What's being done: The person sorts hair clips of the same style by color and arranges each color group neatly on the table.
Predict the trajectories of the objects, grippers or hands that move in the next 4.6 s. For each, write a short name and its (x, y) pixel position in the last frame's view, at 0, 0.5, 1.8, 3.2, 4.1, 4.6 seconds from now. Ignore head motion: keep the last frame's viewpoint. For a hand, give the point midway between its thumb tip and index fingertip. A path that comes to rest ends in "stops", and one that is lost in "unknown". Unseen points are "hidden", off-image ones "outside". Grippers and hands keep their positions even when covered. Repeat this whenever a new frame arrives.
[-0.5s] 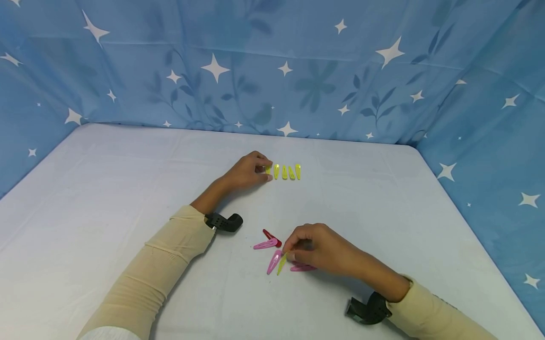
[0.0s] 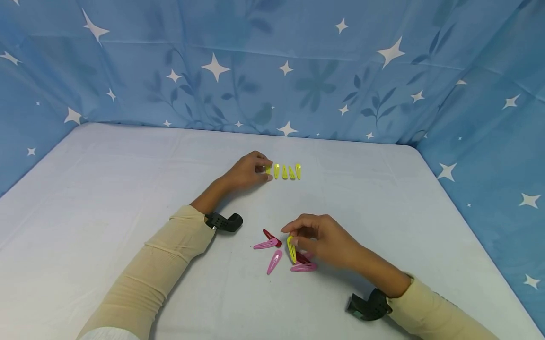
yellow hair clip: (291, 249) (300, 232) (308, 186) (306, 172) stops
right hand: (292, 239) (301, 224) (313, 177) (309, 165) stops

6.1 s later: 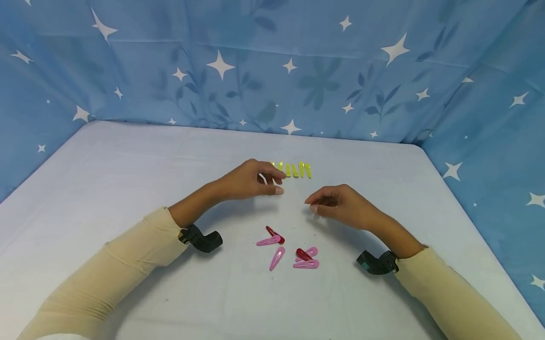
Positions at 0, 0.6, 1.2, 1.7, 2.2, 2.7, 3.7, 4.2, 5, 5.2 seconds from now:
pink hair clip: (269, 241) (269, 241) (271, 238) (270, 235) (276, 224) (276, 208) (273, 194) (271, 191) stops
pink hair clip: (307, 264) (307, 264) (304, 262) (302, 255) (305, 242) (307, 217) (297, 198) (286, 194) (281, 190) (280, 189)
left hand: (287, 185) (284, 229) (282, 240) (281, 236) (289, 223) (288, 203) (281, 188) (277, 185) stops
right hand: (314, 209) (307, 246) (306, 262) (308, 257) (313, 242) (308, 217) (302, 192) (291, 187) (285, 184) (284, 182)

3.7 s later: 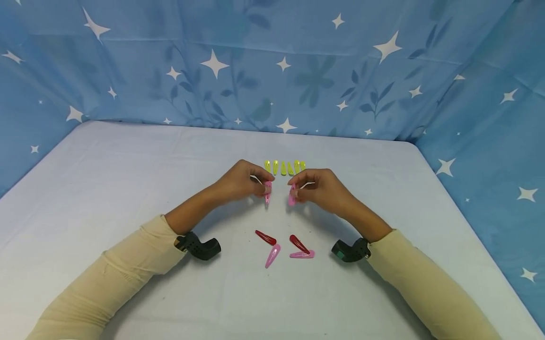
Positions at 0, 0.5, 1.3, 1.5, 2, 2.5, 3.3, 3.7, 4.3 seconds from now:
pink hair clip: (292, 195) (281, 192) (276, 188) stops
right hand: (297, 190) (286, 185) (280, 183) (279, 180) (287, 186) (299, 210) (299, 248) (297, 255) (301, 259)

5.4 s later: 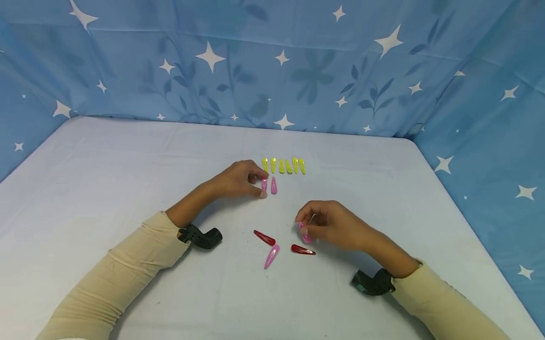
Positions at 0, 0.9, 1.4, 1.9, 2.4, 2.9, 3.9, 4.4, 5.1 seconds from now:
pink hair clip: (304, 232) (300, 205) (293, 194) (285, 186) stops
right hand: (304, 229) (303, 200) (295, 189) (289, 180) (287, 179) (288, 179) (286, 200) (279, 230) (270, 253)

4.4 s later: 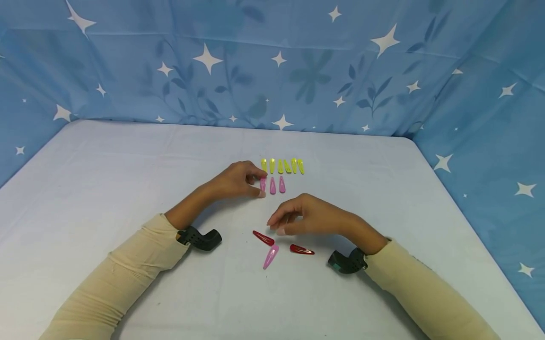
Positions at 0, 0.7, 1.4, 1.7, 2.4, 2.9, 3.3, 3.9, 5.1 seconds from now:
pink hair clip: (271, 256) (267, 256) (267, 255) (267, 242) (284, 226) (293, 203) (296, 192) (291, 186) (290, 186)
right hand: (277, 230) (268, 253) (270, 258) (269, 247) (281, 224) (294, 200) (298, 186) (294, 180) (294, 176)

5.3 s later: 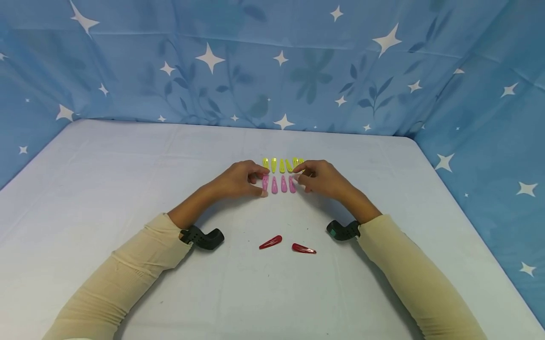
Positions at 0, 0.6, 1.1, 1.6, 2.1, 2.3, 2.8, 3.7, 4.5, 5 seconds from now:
red hair clip: (271, 243) (271, 243) (271, 243) (271, 243) (274, 243) (274, 244) (274, 242) (269, 212) (268, 207) (266, 208)
red hair clip: (303, 248) (303, 248) (303, 248) (303, 248) (301, 248) (301, 248) (299, 246) (292, 220) (277, 207) (276, 208)
left hand: (271, 184) (273, 182) (284, 198) (288, 234) (286, 238) (284, 243) (283, 242) (276, 207) (272, 201) (271, 203)
right hand: (298, 177) (304, 194) (302, 226) (299, 242) (299, 247) (300, 249) (300, 249) (295, 218) (281, 202) (281, 203)

